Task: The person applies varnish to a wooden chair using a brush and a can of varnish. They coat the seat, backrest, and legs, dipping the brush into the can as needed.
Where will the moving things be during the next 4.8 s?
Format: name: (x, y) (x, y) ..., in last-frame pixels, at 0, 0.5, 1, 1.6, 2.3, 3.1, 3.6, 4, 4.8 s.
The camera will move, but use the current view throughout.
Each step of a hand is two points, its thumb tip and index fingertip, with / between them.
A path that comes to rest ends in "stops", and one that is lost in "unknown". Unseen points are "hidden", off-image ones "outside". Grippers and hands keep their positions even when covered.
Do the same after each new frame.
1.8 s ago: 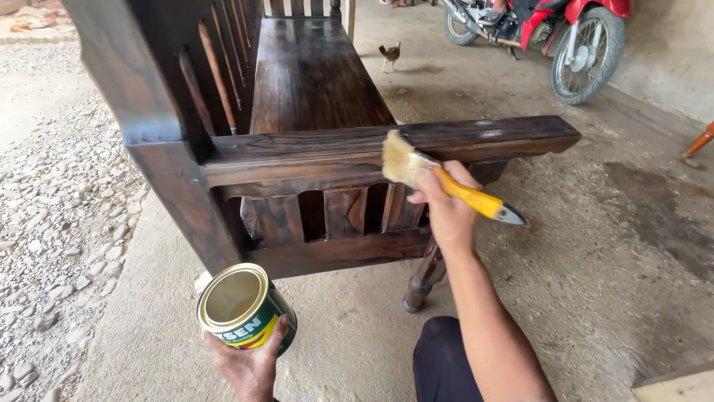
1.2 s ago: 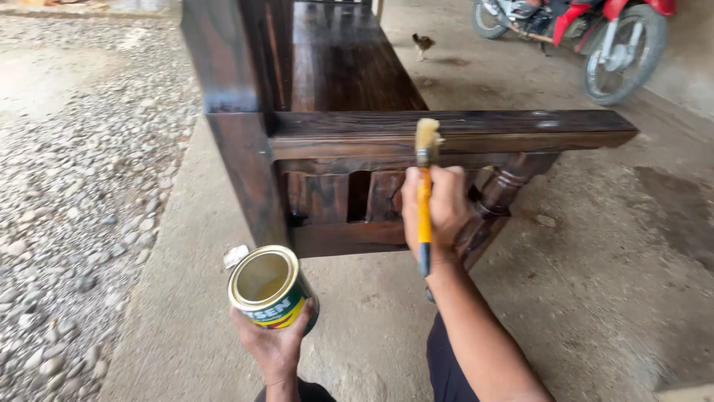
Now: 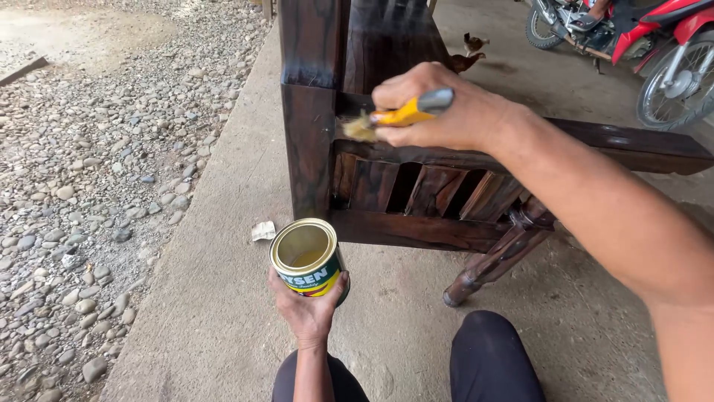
yellow-handled paintbrush: (396, 116) (513, 155) (507, 174) (486, 198) (618, 210) (543, 218) (538, 220) (510, 272) (464, 295)
green and yellow varnish can: (307, 259) (306, 262) (324, 263) (351, 261) (361, 256) (363, 259) (368, 255) (416, 274) (435, 293)
left hand: (344, 276)/(277, 255) (345, 278)/(278, 259) (359, 280)/(300, 255) (386, 283)/(325, 252) (391, 279)/(339, 249) (394, 282)/(341, 252) (399, 282)/(346, 250) (433, 306)/(388, 256) (444, 325)/(413, 264)
right hand: (385, 136)/(413, 122) (499, 153)/(517, 153) (485, 160)/(497, 170) (475, 175)/(486, 181) (612, 197)/(608, 203) (533, 195)/(546, 201) (519, 204)/(521, 212) (481, 266)/(484, 266) (456, 300)/(452, 283)

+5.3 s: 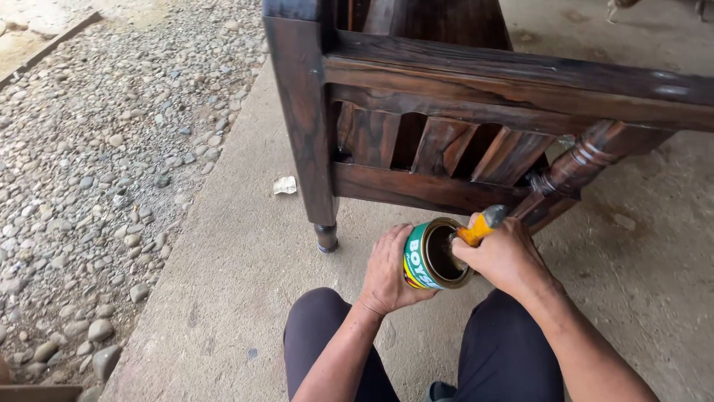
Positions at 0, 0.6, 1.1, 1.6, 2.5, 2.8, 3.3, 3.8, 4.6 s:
yellow-handled paintbrush: (472, 233) (492, 228) (586, 209) (501, 170) (566, 184) (549, 189) (562, 184) (601, 193) (603, 231)
green and yellow varnish can: (435, 255) (429, 246) (374, 218) stops
left hand: (439, 285)/(412, 225) (432, 273)/(405, 220) (403, 247)/(348, 204) (398, 249)/(344, 206) (396, 250)/(341, 207) (397, 250)/(343, 206) (398, 250)/(347, 206) stops
right hand: (457, 241)/(472, 236) (476, 235)/(490, 235) (554, 195)/(553, 190) (490, 149)/(502, 149) (556, 162)/(572, 166) (544, 169)/(565, 173) (555, 162)/(575, 167) (596, 170)/(609, 178) (596, 210)/(598, 217)

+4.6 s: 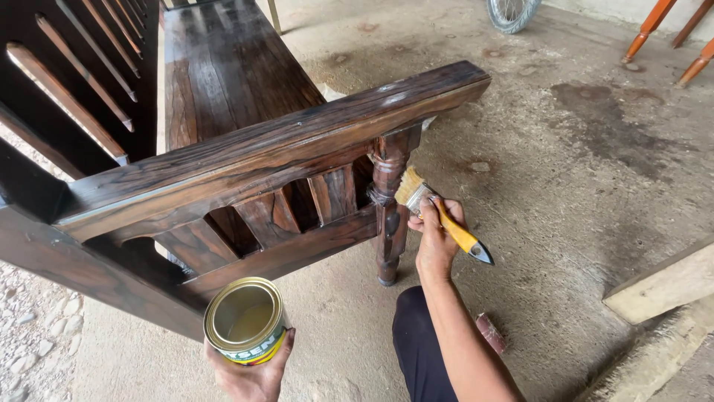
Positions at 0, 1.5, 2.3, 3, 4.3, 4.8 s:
yellow-handled paintbrush: (441, 213) (407, 217) (424, 206) (425, 206) (480, 177) (426, 220)
right hand: (426, 200)/(431, 203) (395, 202)/(406, 201) (404, 195)/(412, 198) (407, 196)/(416, 197) (456, 171)/(462, 168) (409, 211)/(417, 211)

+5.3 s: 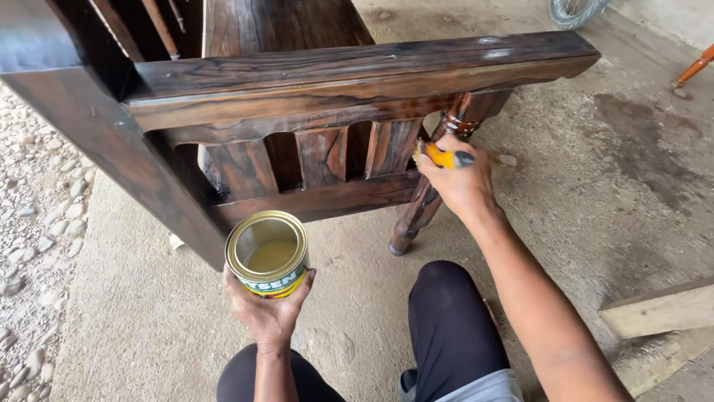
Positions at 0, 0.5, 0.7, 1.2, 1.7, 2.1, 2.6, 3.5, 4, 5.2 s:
yellow-handled paintbrush: (440, 156) (438, 154) (477, 160) (477, 165) (446, 175) (450, 177) (454, 177) (503, 169) (517, 171) (504, 194)
left hand: (311, 273)/(235, 253) (304, 273)/(226, 254) (303, 274)/(224, 254) (306, 272)/(228, 253) (307, 274)/(234, 251) (305, 275)/(230, 252) (307, 276)/(234, 251) (308, 277)/(240, 252) (309, 279)/(239, 251) (315, 277)/(259, 250)
right hand: (425, 157)/(437, 157) (428, 161)/(440, 162) (454, 166)/(468, 161) (461, 174)/(471, 168) (434, 169)/(444, 169) (450, 170)/(460, 162) (449, 170)/(459, 156) (486, 161)/(490, 163) (495, 160)/(498, 162) (479, 180)/(481, 184)

